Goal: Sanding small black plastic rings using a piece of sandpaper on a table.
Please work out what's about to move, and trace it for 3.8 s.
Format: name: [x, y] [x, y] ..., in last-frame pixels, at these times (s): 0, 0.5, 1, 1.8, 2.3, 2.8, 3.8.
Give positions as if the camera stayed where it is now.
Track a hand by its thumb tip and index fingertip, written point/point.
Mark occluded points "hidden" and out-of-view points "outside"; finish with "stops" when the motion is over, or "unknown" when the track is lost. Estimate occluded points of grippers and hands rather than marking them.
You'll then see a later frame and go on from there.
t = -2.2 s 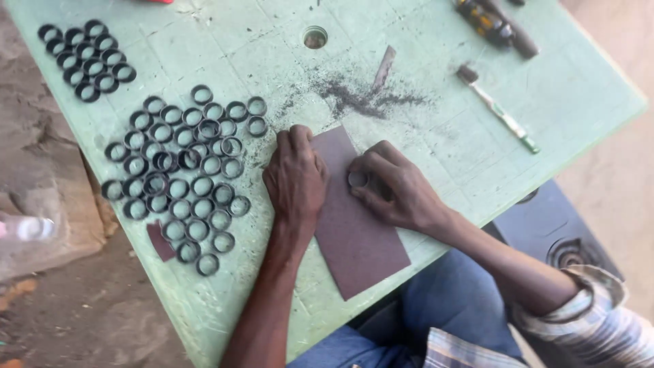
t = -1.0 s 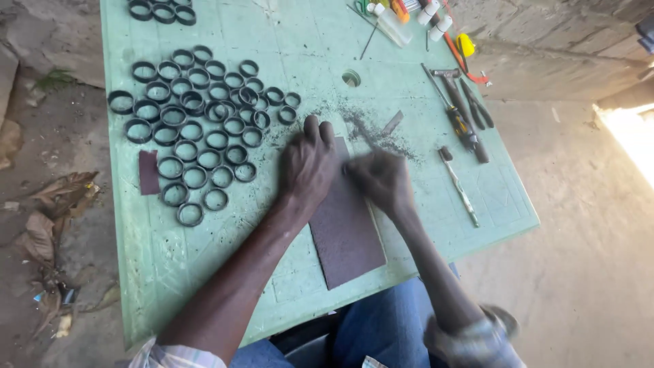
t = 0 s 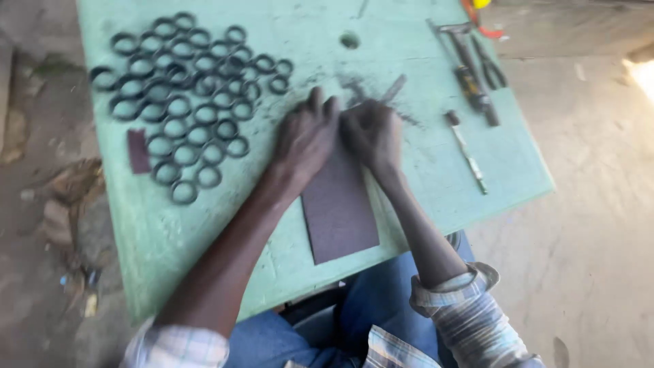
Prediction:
small black plastic ring: [345, 121] [350, 122] [346, 127] [357, 147] [343, 148] [344, 125] [335, 140]
left hand: [326, 132]/[326, 116] [336, 181]/[319, 104] [335, 190]/[318, 102] [337, 195]/[315, 105] [336, 198]/[316, 104] stops
right hand: [356, 117]/[364, 129] [350, 123]/[365, 134] [352, 116]/[366, 120] [356, 139]/[361, 140] [341, 140]/[353, 147] [350, 114]/[356, 120] [344, 124]/[356, 134]

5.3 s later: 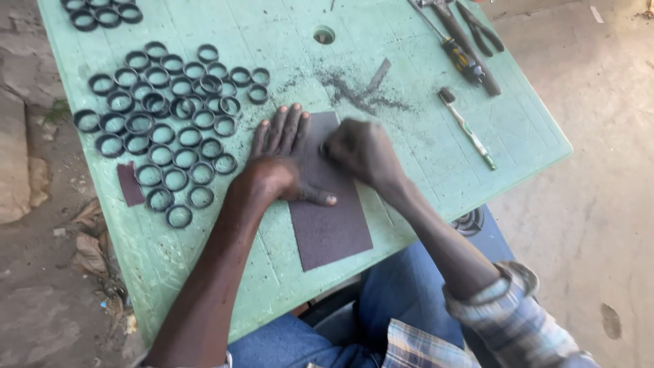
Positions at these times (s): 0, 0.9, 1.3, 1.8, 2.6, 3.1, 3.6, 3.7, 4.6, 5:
large sandpaper sheet: [326, 192] [323, 184] [326, 192] [327, 188] [326, 184] [326, 189] [327, 190] [327, 190] [347, 192] [330, 197]
small black plastic ring: [327, 149] [330, 123] [321, 159] [331, 142] [327, 126] [324, 141] [321, 154] [329, 129] [384, 123] [395, 115]
left hand: [328, 204]/[299, 107] [328, 205]/[298, 111] [327, 204]/[298, 108] [328, 208]/[301, 112] [328, 205]/[300, 111] [329, 205]/[299, 110] [328, 206]/[300, 109] [329, 208]/[299, 114] [354, 188]/[330, 102] [325, 167]/[310, 96]
right hand: [331, 141]/[337, 141] [337, 125]/[346, 131] [328, 145]/[336, 147] [341, 125]/[349, 130] [335, 127]/[344, 131] [327, 140]/[335, 144] [325, 144]/[337, 143] [337, 129]/[340, 133] [394, 115]/[390, 113] [403, 110]/[391, 106]

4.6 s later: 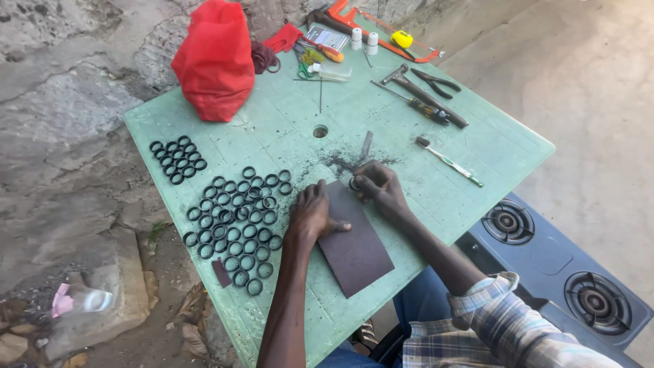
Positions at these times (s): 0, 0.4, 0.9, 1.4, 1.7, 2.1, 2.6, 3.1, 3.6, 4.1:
large sandpaper sheet: [349, 238] [341, 244] [289, 178] [331, 197] [326, 200] [330, 201] [328, 203] [327, 210] [315, 207] [312, 213]
small black plastic ring: [355, 185] [359, 178] [370, 171] [337, 186] [335, 184] [333, 227] [332, 238] [337, 201] [328, 193] [325, 208]
left hand: [351, 234]/[320, 179] [330, 224]/[306, 179] [308, 190]/[290, 173] [347, 225]/[332, 195] [344, 226]/[331, 200] [345, 228]/[322, 194] [341, 235]/[317, 198] [344, 241]/[318, 209] [338, 242]/[328, 226] [338, 246]/[320, 218]
right hand: [358, 179]/[357, 177] [362, 174]/[356, 172] [371, 167]/[364, 161] [339, 205]/[336, 179] [343, 197]/[339, 176] [335, 235]/[332, 211] [335, 242]/[329, 215] [338, 221]/[334, 189] [341, 214]/[332, 198] [331, 229]/[324, 214]

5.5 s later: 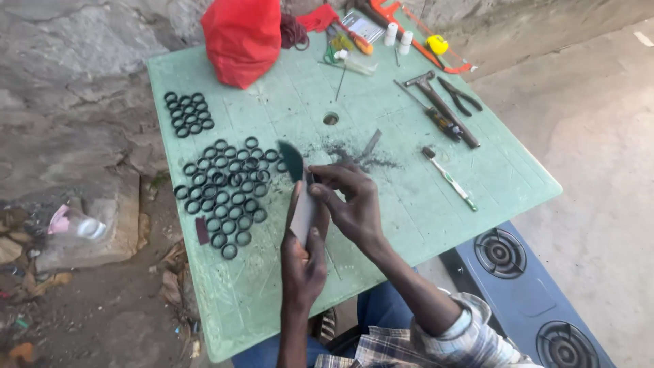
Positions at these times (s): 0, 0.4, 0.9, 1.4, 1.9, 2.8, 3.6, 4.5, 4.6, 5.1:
large sandpaper sheet: [301, 196] [308, 194] [300, 198] [302, 201] [305, 193] [300, 193] [306, 189] [315, 180] [317, 183] [304, 192]
small black plastic ring: [311, 179] [301, 229] [312, 182] [320, 203] [309, 220] [305, 208] [308, 214] [322, 189] [318, 221] [340, 195]
left hand: [318, 234]/[310, 211] [315, 230]/[296, 190] [312, 231]/[300, 201] [320, 231]/[305, 201] [322, 228]/[306, 193] [314, 230]/[307, 197] [315, 227]/[299, 189] [318, 229]/[309, 186] [314, 218]/[306, 178] [316, 236]/[300, 195]
right hand: [314, 203]/[313, 186] [300, 228]/[303, 205] [315, 187]/[314, 167] [322, 203]/[315, 188] [317, 214]/[317, 195] [307, 235]/[306, 211] [306, 228]/[311, 209] [321, 196]/[323, 182] [318, 224]/[319, 210] [358, 200]/[336, 187]

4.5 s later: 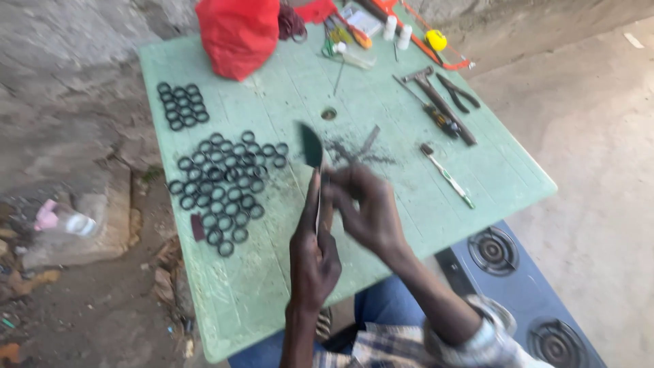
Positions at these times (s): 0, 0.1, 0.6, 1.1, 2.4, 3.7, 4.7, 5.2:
large sandpaper sheet: [320, 176] [322, 179] [309, 188] [320, 174] [312, 178] [307, 192] stops
small black plastic ring: [327, 185] [323, 218] [345, 191] [335, 189] [318, 196] [317, 184] [320, 200] [310, 220]
left hand: [322, 226]/[314, 182] [319, 215]/[311, 174] [320, 233]/[304, 191] [328, 240]/[317, 186] [313, 241]/[306, 189] [314, 238]/[304, 195] [311, 235]/[299, 193] [312, 238]/[302, 188]
right hand: [326, 192]/[328, 179] [322, 221]/[324, 206] [365, 197]/[341, 184] [335, 208]/[341, 188] [317, 204]/[318, 183] [315, 205]/[314, 191] [327, 217]/[321, 194] [321, 214]/[317, 200]

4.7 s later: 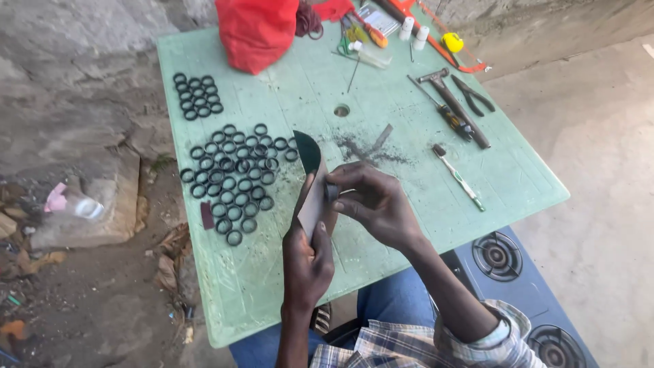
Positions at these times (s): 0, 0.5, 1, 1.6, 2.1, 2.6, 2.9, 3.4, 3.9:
small black plastic ring: [332, 192] [320, 212] [333, 190] [329, 198] [337, 193] [338, 178] [354, 191] [344, 187] [345, 195]
left hand: [321, 227]/[311, 184] [321, 230]/[314, 179] [327, 232]/[318, 183] [324, 236]/[320, 185] [334, 232]/[324, 195] [331, 232]/[324, 189] [328, 232]/[317, 193] [339, 236]/[328, 192] [334, 240]/[324, 192]
right hand: [338, 210]/[333, 186] [332, 207]/[329, 192] [334, 208]/[337, 174] [335, 198]/[339, 183] [339, 209]/[335, 179] [339, 199]/[345, 192] [359, 204]/[351, 181] [350, 197]/[345, 176] [355, 205]/[345, 188]

